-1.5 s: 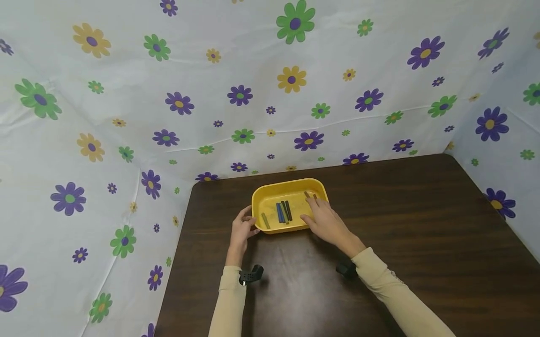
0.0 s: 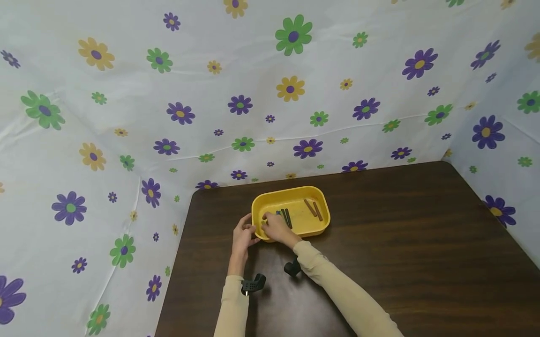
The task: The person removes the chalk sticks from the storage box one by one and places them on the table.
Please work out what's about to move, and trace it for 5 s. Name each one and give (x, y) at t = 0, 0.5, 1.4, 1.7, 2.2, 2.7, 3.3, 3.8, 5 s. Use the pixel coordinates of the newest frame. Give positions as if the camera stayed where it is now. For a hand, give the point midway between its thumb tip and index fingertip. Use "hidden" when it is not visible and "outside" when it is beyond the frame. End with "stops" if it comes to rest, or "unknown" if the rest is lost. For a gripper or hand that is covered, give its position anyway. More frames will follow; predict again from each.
yellow chalk stick: (263, 225) (260, 227) (261, 227) (263, 225) (272, 214) (300, 200) (327, 199) (339, 209) (355, 214)
right hand: (261, 223) (259, 225) (259, 225) (258, 223) (269, 210) (297, 196) (326, 193) (340, 203) (354, 209)

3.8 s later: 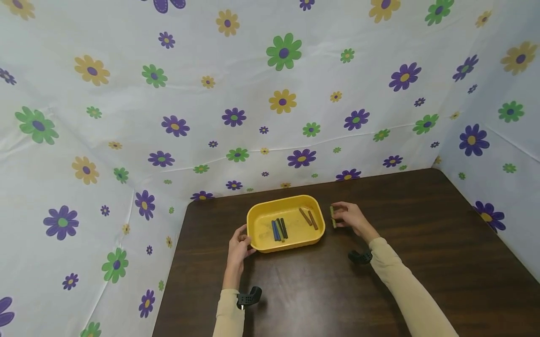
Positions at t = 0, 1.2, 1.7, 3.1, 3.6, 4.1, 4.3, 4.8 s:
yellow chalk stick: (333, 217) (349, 222) stops
right hand: (334, 211) (348, 217) (348, 218) (359, 210) (344, 200) (326, 201) (319, 204) (300, 212)

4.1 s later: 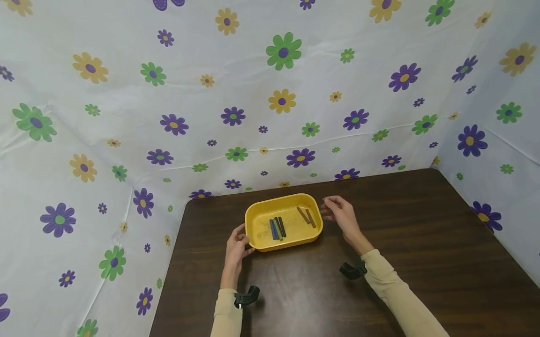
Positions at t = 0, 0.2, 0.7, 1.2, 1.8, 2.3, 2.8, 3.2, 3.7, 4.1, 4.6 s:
yellow chalk stick: (278, 230) (278, 230) (278, 230) (278, 230) (278, 230) (279, 231) (272, 233) (265, 232) hidden hidden hidden
blue chalk stick: (276, 229) (276, 229) (276, 229) (276, 229) (276, 229) (276, 229) (269, 230) (262, 232) (256, 233) (255, 229) (254, 226)
blue chalk stick: (273, 229) (273, 229) (273, 229) (273, 229) (273, 229) (273, 229) (265, 230) (256, 231) (252, 231) stops
right hand: (325, 201) (318, 203) (298, 211) (284, 219) (278, 221) (275, 223) (269, 224) (262, 225) (255, 228) (253, 228) (250, 227)

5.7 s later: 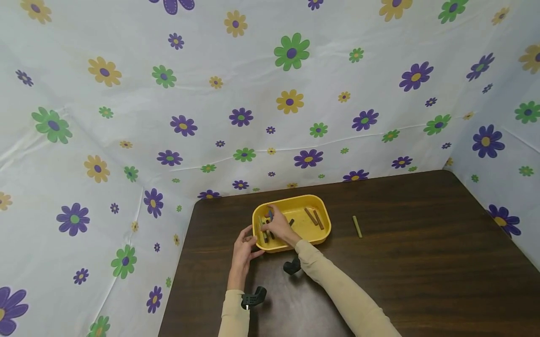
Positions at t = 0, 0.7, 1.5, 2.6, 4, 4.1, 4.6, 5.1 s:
yellow chalk stick: (264, 225) (268, 223) (269, 218) (277, 216) (302, 201) (306, 200) (327, 199) (345, 202)
blue chalk stick: (271, 215) (276, 211) (276, 225) hidden (278, 237) stops
right hand: (262, 217) (267, 212) (267, 214) (273, 211) (302, 196) (306, 194) (327, 192) (347, 194)

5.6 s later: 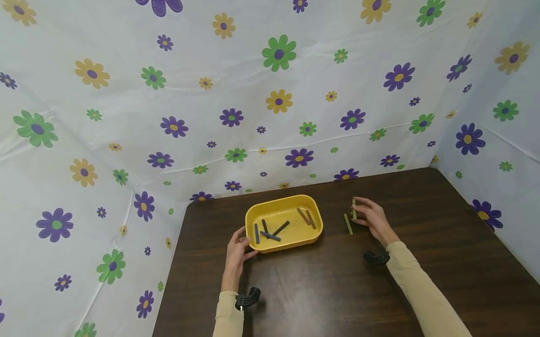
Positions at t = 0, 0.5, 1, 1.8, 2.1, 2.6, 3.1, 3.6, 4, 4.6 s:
yellow chalk stick: (354, 210) (356, 219) (355, 222) (352, 223) stops
right hand: (356, 202) (357, 211) (355, 213) (353, 214) (355, 214) (353, 210) (344, 203) (324, 200) (308, 205) (280, 214)

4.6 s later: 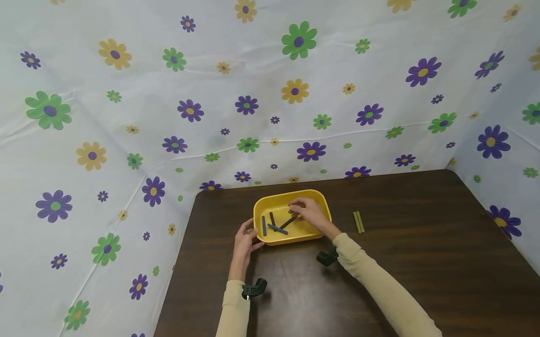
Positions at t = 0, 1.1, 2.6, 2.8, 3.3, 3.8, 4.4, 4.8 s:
blue chalk stick: (278, 229) (275, 228) (275, 226) (274, 225) (279, 220) (286, 214) (310, 207) (325, 204)
right hand: (289, 207) (270, 222) (267, 223) (268, 219) (275, 214) (283, 206) (307, 198) (324, 195)

